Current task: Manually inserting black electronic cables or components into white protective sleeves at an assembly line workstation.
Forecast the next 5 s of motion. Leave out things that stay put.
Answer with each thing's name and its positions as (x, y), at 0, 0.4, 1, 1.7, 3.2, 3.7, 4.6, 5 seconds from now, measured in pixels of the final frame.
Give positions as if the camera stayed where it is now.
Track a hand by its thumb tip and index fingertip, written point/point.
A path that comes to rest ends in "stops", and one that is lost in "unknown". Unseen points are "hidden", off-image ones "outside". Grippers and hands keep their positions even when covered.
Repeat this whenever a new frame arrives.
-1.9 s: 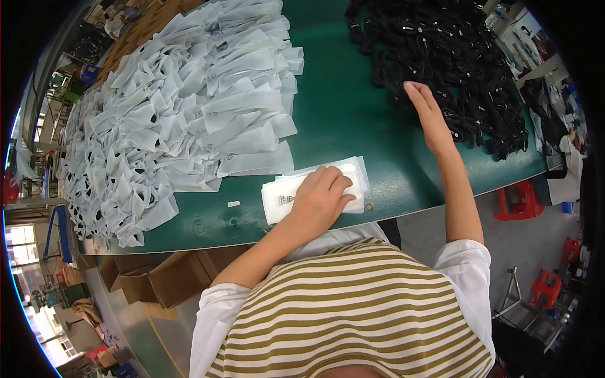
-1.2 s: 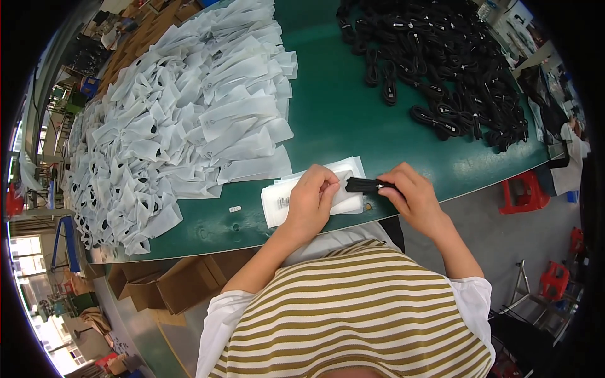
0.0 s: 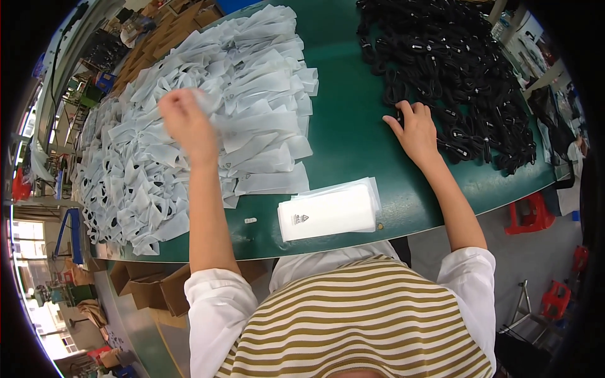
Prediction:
black coiled cable: (401, 106) (392, 116) (399, 202) (397, 214) hidden hidden hidden hidden
black coiled cable: (451, 148) (451, 148) (451, 148) (451, 148) (410, 179) (390, 222) hidden hidden
white translucent sleeve: (214, 112) (257, 117) (260, 129) hidden hidden hidden hidden hidden
left hand: (193, 90)/(193, 92) (260, 88)/(252, 83) (357, 211)/(356, 209) (356, 212)/(353, 207) (357, 212)/(357, 209) (362, 218)/(362, 216) (294, 166)/(276, 140) (288, 194)/(263, 141)
right hand: (396, 116)/(401, 105) (398, 121)/(397, 115) (404, 207)/(402, 189) (400, 217)/(394, 205) (422, 187)/(420, 176) (393, 222)/(388, 207) (272, 97)/(262, 88) (272, 96)/(265, 83)

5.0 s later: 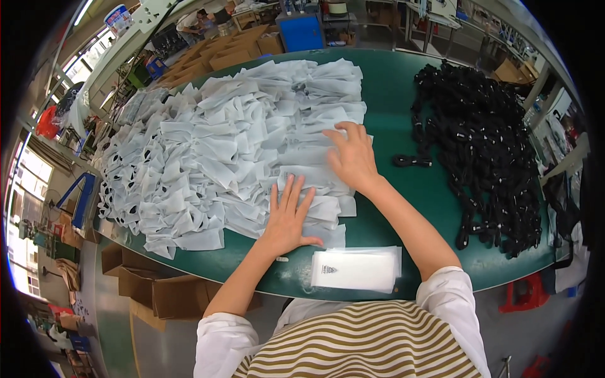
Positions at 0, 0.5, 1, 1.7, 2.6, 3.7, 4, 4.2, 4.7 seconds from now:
black coiled cable: (412, 162) (412, 162) (417, 191) (421, 243) (400, 275) hidden hidden hidden hidden
black coiled cable: (464, 231) (464, 231) (464, 231) (464, 231) (464, 231) (462, 231) (423, 255) (413, 274) (394, 282)
white translucent sleeve: (354, 270) (354, 270) (354, 270) (352, 270) (356, 241) (325, 220) stops
left hand: (319, 242)/(312, 189) (336, 215)/(319, 166) (333, 195)/(317, 150) (383, 275)/(385, 268) (374, 268)/(375, 267) (376, 263)/(377, 257) (377, 274)/(378, 271) (376, 271)/(376, 268) (379, 275)/(379, 275)

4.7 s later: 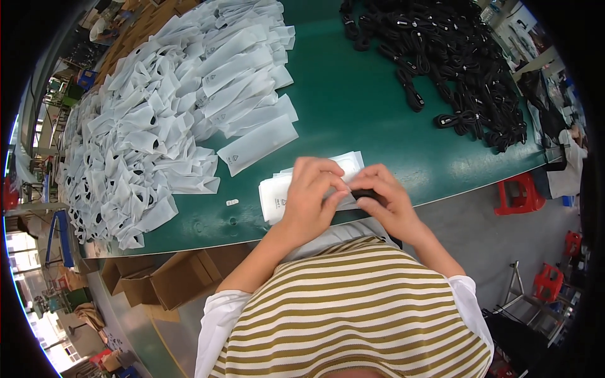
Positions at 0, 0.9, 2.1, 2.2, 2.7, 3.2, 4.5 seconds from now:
black coiled cable: (409, 90) (394, 158) hidden hidden hidden hidden hidden
black coiled cable: (397, 57) (397, 57) (398, 69) (393, 87) (396, 192) (369, 198) hidden
white translucent sleeve: (312, 190) (258, 148) hidden hidden hidden hidden hidden
white translucent sleeve: hidden (308, 192) (260, 146) stops
white translucent sleeve: hidden hidden (315, 190) (315, 190) (310, 193) (310, 166) (300, 170)
left hand: (341, 190)/(338, 189) (344, 189)/(343, 184) (281, 118)/(273, 108) (331, 173)/(328, 158) (342, 191)/(339, 188) (340, 196)/(341, 192) (307, 163)/(306, 166)
right hand: (359, 197)/(351, 186) (404, 162)/(398, 153) (401, 79)/(403, 66) (397, 96)/(398, 85) (406, 193)/(396, 179) (376, 196)/(365, 194) (315, 174)/(312, 163)

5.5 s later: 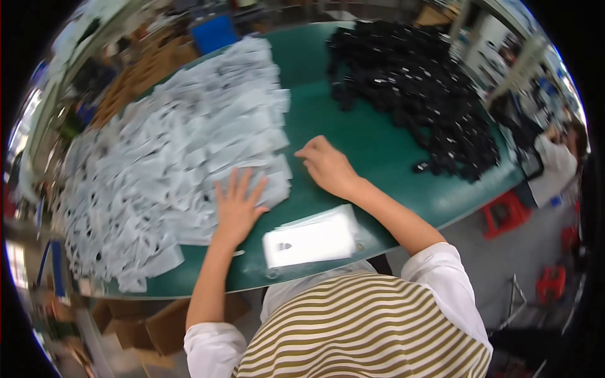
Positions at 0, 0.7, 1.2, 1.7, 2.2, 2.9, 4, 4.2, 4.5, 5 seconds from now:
black coiled cable: (431, 166) (390, 181) (391, 184) (368, 232) (350, 241) (359, 211) hidden hidden hidden hidden
black coiled cable: hidden (397, 160) (397, 173) (397, 188) (397, 188) (397, 188) (397, 188) (399, 186) (384, 191) (368, 232)
black coiled cable: hidden (419, 167) (408, 187) stops
white translucent sleeve: (308, 242) (308, 242) (306, 239) (305, 237) (294, 223) (302, 231) (265, 210) (250, 180) (248, 193) (248, 193)
left hand: (263, 211)/(264, 179) (293, 225)/(291, 207) (337, 239)/(334, 235) (332, 234)/(331, 233) (322, 231)/(320, 229) (328, 228)/(326, 226) (245, 187)/(250, 188) (240, 167)/(237, 167) (324, 225)/(324, 214) (334, 237)/(332, 235)
right hand: (312, 163)/(302, 156) (393, 173)/(407, 160) (394, 194)/(396, 173) (371, 238)/(364, 225) (363, 248)/(358, 237) (363, 214)/(368, 200) (359, 210)/(357, 195) (400, 191)/(404, 176) (389, 193)/(385, 185) (373, 240)/(369, 221)

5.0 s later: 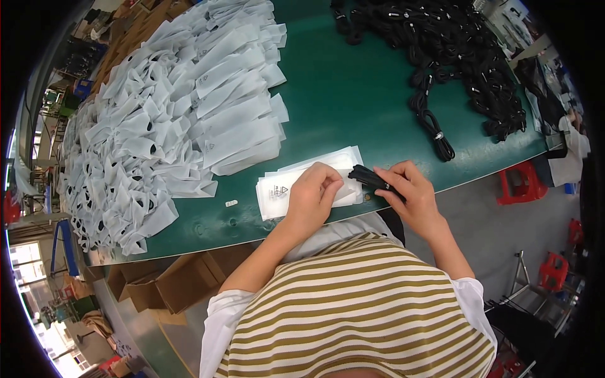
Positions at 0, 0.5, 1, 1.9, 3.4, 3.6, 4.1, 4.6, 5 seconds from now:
black coiled cable: (376, 181) (368, 194) (360, 184) hidden hidden hidden hidden hidden hidden
black coiled cable: (436, 134) (436, 134) (436, 134) (425, 120) (361, 187) (327, 173) hidden hidden hidden
black coiled cable: (421, 94) (421, 94) (421, 94) (421, 94) (421, 94) (421, 94) (425, 78) (418, 110) (390, 157)
white translucent sleeve: (306, 188) (313, 167) (309, 171) (199, 139) (211, 116) (211, 116) hidden hidden hidden
white translucent sleeve: hidden hidden hidden (307, 187) (303, 177) (306, 177) (227, 109) hidden hidden
left hand: (338, 185)/(335, 182) (345, 194)/(344, 191) (337, 189)/(334, 186) (176, 117)/(177, 119) (337, 182)/(332, 179) (321, 174)/(317, 171) (218, 93)/(212, 94) (269, 135)/(262, 119) (343, 184)/(340, 178)
right hand: (382, 190)/(377, 169) (365, 198)/(359, 191) (347, 193)/(348, 168) (411, 115)/(415, 100) (355, 194)/(353, 175) (343, 188)/(347, 165) (411, 88)/(421, 79) (424, 106)/(423, 101) (393, 163)/(389, 145)

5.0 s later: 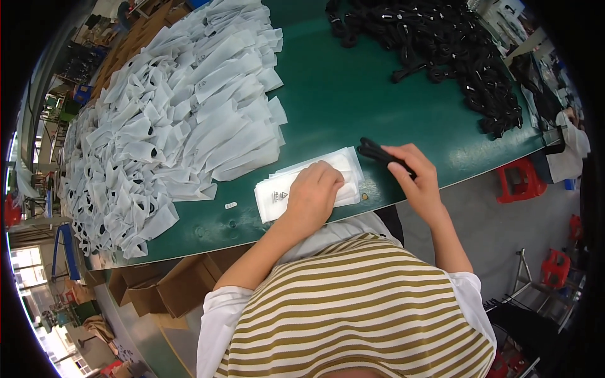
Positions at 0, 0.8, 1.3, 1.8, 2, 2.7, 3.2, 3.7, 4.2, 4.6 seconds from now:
black coiled cable: (387, 158) (367, 187) (301, 179) hidden hidden hidden hidden hidden hidden hidden
black coiled cable: (411, 70) (411, 70) (411, 70) (411, 70) (411, 70) (403, 94) (370, 175) (363, 182) hidden hidden
white translucent sleeve: (305, 191) (312, 188) (303, 172) (295, 162) (302, 159) hidden hidden hidden hidden hidden
white translucent sleeve: hidden hidden hidden (307, 199) (307, 199) (304, 193) (308, 194) (316, 187) (215, 131) (214, 115)
left hand: (342, 186)/(338, 180) (338, 188)/(337, 186) (300, 146)/(305, 146) (292, 142)/(291, 122) (304, 150)/(289, 114) (342, 185)/(339, 174) (334, 185)/(332, 182) (334, 186)/(333, 184) (166, 124)/(173, 116) (188, 103)/(186, 103)
right hand: (391, 164)/(386, 147) (360, 188)/(358, 174) (315, 182)/(306, 167) (306, 156)/(301, 147) (310, 134)/(304, 125) (405, 100)/(412, 81) (384, 182)/(371, 167) (363, 191)/(356, 176) (422, 103)/(430, 89) (503, 102)/(514, 104)

